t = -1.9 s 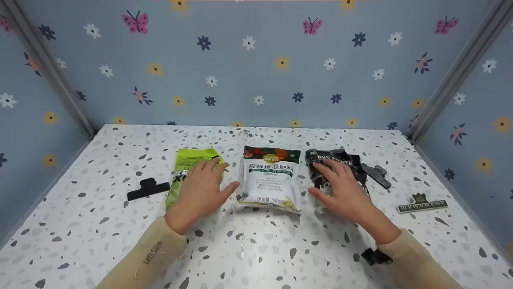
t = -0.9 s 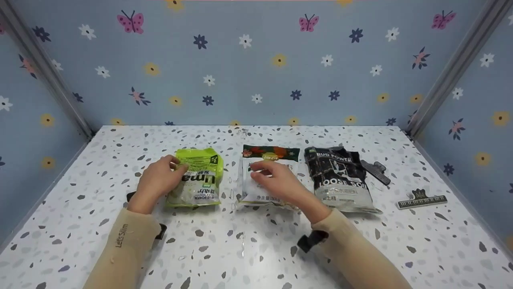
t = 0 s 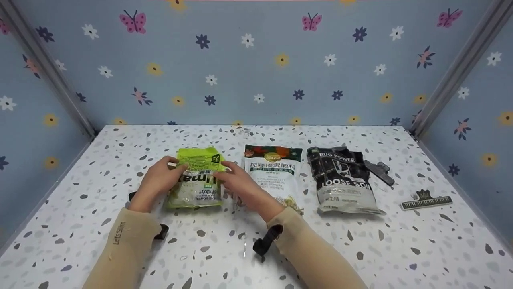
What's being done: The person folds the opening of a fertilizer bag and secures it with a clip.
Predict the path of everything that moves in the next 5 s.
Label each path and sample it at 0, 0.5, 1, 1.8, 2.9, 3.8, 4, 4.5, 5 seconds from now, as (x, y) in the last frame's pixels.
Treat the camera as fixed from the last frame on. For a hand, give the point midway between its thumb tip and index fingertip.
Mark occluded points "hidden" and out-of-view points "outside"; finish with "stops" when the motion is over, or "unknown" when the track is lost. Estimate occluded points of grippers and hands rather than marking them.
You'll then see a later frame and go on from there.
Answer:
left hand: (178, 158) (165, 145) (165, 141) (160, 136) (160, 134) (182, 136) (200, 144) (197, 141) (201, 151)
right hand: (212, 163) (218, 156) (210, 165) (213, 168) (211, 162) (203, 157) (203, 158) (205, 160) (209, 163)

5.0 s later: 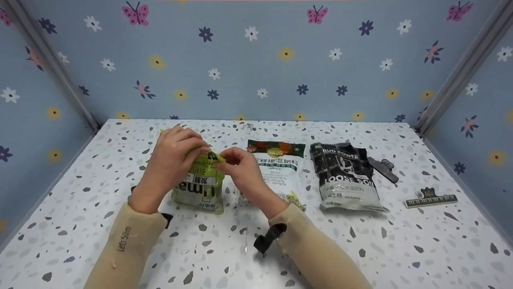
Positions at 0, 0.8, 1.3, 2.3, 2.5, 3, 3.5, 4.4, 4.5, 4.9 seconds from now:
left hand: (204, 146) (199, 143) (196, 146) (203, 151) (203, 149) (200, 145) (199, 141) (194, 139) stops
right hand: (211, 158) (214, 158) (217, 159) (220, 157) (217, 157) (212, 160) (214, 162) (203, 147) (199, 145) (197, 144)

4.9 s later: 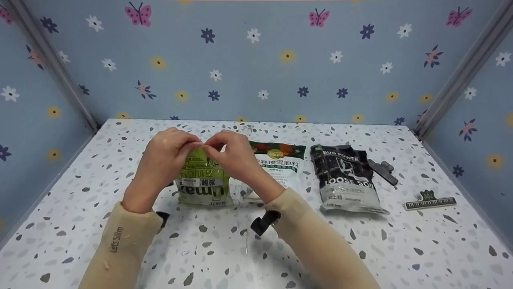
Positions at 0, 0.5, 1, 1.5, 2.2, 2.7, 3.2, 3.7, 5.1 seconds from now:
black bag clip: hidden hidden hidden hidden (159, 184) (159, 184) (159, 184) (152, 185) (140, 140)
left hand: (195, 140) (195, 139) (194, 139) (194, 139) (195, 142) (168, 124) (152, 146) (149, 173) (134, 131)
right hand: (199, 145) (206, 153) (212, 160) (217, 166) stops

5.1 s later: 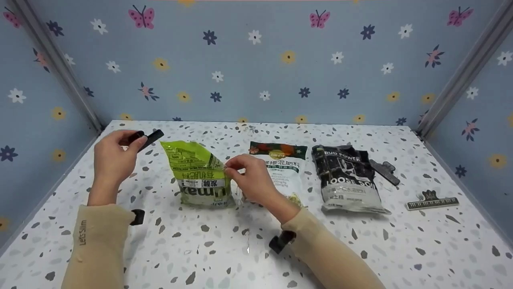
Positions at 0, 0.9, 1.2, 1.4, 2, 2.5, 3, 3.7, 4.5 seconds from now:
black bag clip: (143, 140) (177, 127) (204, 134) (214, 144) (217, 155) (217, 157) (217, 158) (217, 157) (213, 153)
left hand: (137, 132) (170, 123) (201, 133) (211, 144) (211, 155) (212, 156) (212, 158) (211, 154) (217, 152)

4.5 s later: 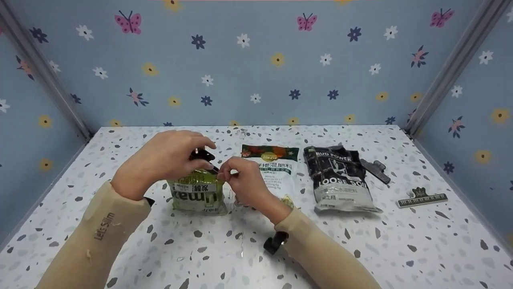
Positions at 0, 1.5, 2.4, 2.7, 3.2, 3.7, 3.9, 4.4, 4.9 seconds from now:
black bag clip: (202, 158) (202, 151) (213, 153) (211, 155) (209, 157) stops
left hand: (208, 157) (185, 143) (182, 165) (184, 167) (189, 176) (187, 181) (187, 180) (208, 157) (246, 146)
right hand: (220, 171) (213, 168) (211, 177) (211, 184) (205, 188) (208, 185) (211, 178) (260, 160) (287, 152)

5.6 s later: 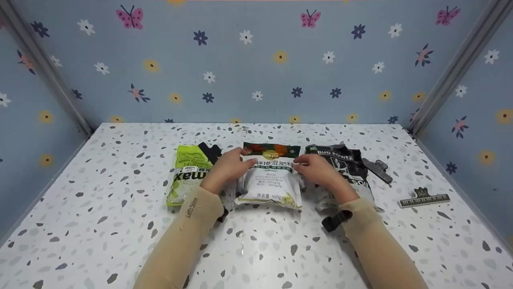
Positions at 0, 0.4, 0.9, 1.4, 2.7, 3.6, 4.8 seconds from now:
white fertilizer bag with green floral top: (270, 177) (270, 176) (273, 177) (274, 172) (274, 165) (275, 161) (275, 167)
left hand: (247, 153) (246, 150) (245, 140) (242, 136) (240, 131) (235, 132) (244, 132)
right hand: (288, 159) (291, 156) (296, 145) (296, 137) (302, 130) (304, 127) (306, 134)

